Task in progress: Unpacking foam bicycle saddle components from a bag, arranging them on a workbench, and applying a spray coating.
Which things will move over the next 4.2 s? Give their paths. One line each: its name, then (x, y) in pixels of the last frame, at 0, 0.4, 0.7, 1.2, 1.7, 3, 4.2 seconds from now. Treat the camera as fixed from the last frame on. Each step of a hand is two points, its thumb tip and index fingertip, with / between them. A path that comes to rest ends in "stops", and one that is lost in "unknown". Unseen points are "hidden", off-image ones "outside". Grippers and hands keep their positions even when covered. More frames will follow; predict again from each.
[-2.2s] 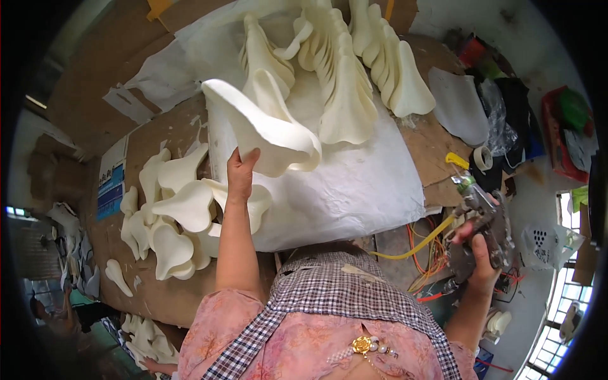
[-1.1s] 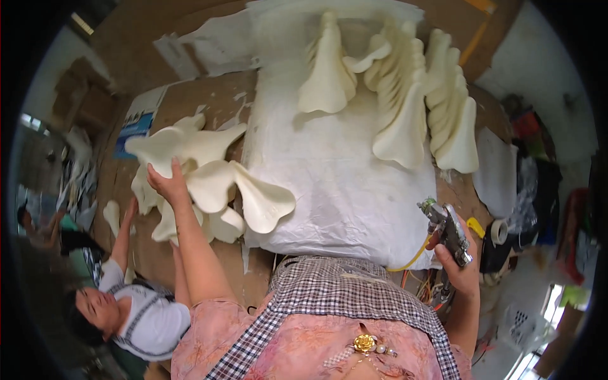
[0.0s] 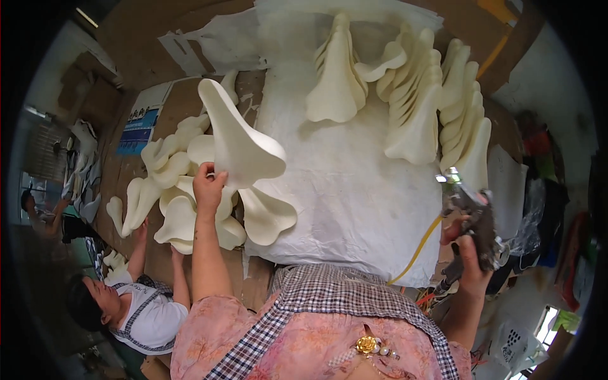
metal spray gun: (472, 217) (450, 212) (429, 188) (455, 192) (445, 235) (439, 184) (432, 161)
bunch of foam saddles: (416, 133) (345, 113) (225, 99) hidden hidden hidden hidden
cream foam saddle: (382, 64) (382, 64) (382, 64) (381, 62) (336, 122) hidden hidden
bunch of foam saddles: hidden hidden hidden hidden (344, 73) (201, 118) hidden
left hand: (226, 174)/(221, 168) (320, 114)/(317, 107) (218, 154)/(204, 150) (368, 72)/(366, 77) (324, 153)/(311, 135) (219, 132)/(214, 130) (306, 77)/(299, 74)
right hand: (459, 241)/(471, 201) (435, 227)/(443, 197) (419, 203)/(424, 176) (447, 201)/(452, 182) (441, 257)/(447, 215) (431, 197)/(438, 169) (427, 173)/(434, 149)

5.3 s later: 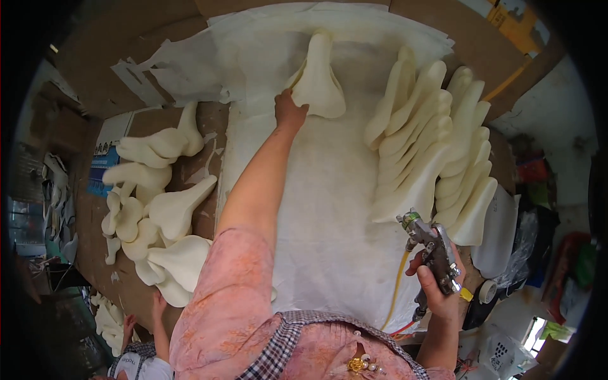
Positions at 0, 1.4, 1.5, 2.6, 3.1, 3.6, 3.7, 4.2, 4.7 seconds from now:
metal spray gun: (434, 250) (415, 248) (415, 266) (485, 375) (495, 333) (445, 327) (433, 336) (467, 341) (509, 342)
bunch of foam saddles: (318, 84) (125, 162) (121, 187) stops
bunch of foam saddles: hidden hidden (419, 199) (428, 218) hidden hidden hidden hidden hidden
bunch of foam saddles: (473, 216) (473, 216) (473, 216) (473, 216) (474, 248) (199, 324) (160, 359) hidden hidden
left hand: (298, 103)/(291, 95) (135, 205)/(134, 202) (121, 209)/(103, 216) (366, 206)/(364, 195) (452, 232)/(452, 225) (208, 328)/(207, 322) (176, 358)/(174, 351) (182, 290)/(172, 280) (442, 205)/(439, 196)
right hand: (418, 271)/(434, 231) (401, 267)/(408, 227) (404, 285)/(414, 247) outside/(493, 364) (488, 346)/(497, 325) (439, 342)/(438, 316) (425, 349)/(424, 325) (454, 355)/(468, 327) (500, 355)/(513, 330)

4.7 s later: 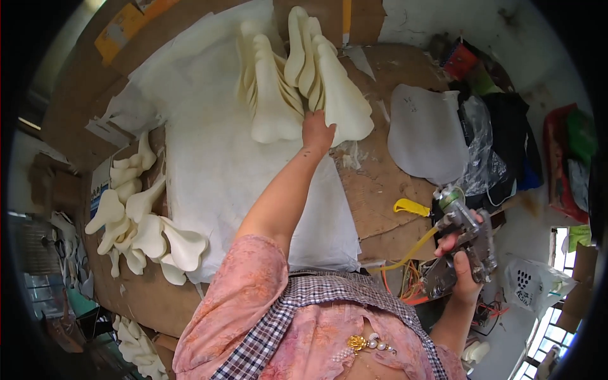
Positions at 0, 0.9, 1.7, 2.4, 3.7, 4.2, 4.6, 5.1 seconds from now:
metal spray gun: (469, 233) (428, 194) (249, 249) (325, 278) (447, 202) (409, 187) (315, 201) (351, 211)
bunch of foam saddles: hidden (359, 95) outside hidden hidden hidden hidden hidden
cream foam saddle: (185, 245) (185, 245) (185, 245) (155, 256) (168, 192) stops
bunch of foam saddles: hidden hidden hidden hidden (341, 82) (328, 101) (142, 291) hidden
left hand: (328, 123)/(323, 117) (337, 114)/(337, 108) (171, 316)/(171, 318) (141, 272)/(142, 270) (260, 131)/(260, 129) (302, 117)/(302, 114) (165, 305)/(167, 304) (160, 243)/(158, 241)
right hand: (458, 255)/(469, 213) (424, 210)/(426, 186) (259, 268)/(237, 240) (315, 299)/(325, 256) (438, 216)/(444, 189) (402, 207)/(407, 174) (321, 229)/(309, 194) (343, 243)/(339, 193)

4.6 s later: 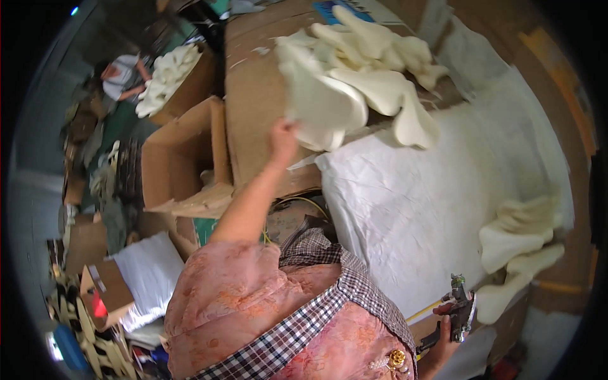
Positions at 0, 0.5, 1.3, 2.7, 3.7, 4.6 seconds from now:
metal spray gun: (462, 308) (461, 336) outside outside (452, 358) (449, 348)
bunch of foam saddles: (508, 244) (508, 244) (519, 255) hidden hidden hidden
cream foam saddle: (497, 298) (497, 298) (497, 298) (497, 298) (497, 298) (454, 230)
left hand: (296, 124)/(296, 126) (368, 115)/(364, 110) (483, 217)/(486, 213) (482, 211)/(487, 200) (466, 278)/(489, 281) (444, 209)/(435, 216)
right hand: (446, 317)/(462, 299) (443, 338)/(469, 325) outside outside/(460, 372) (446, 359)/(457, 351) (440, 347)/(457, 341)

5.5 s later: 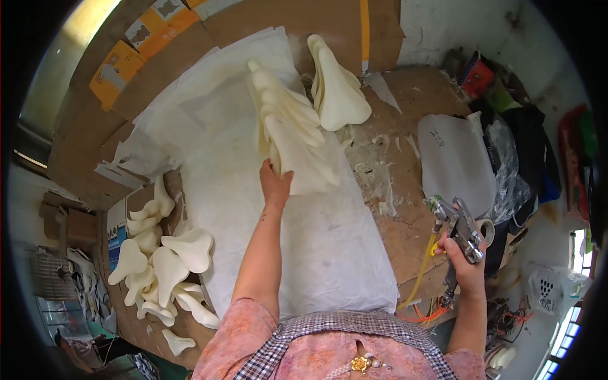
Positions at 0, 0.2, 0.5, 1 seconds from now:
metal spray gun: (459, 228) (477, 220) (452, 236) (427, 249)
bunch of foam saddles: (299, 159) (330, 136) (359, 96) (227, 178)
left hand: (289, 172)/(271, 158) (322, 163)/(309, 143) (352, 109)/(335, 106) (237, 201)/(221, 186)
right hand: (446, 243)/(454, 211) (465, 235)/(473, 204) (442, 252)/(450, 221) (416, 274)/(424, 231)

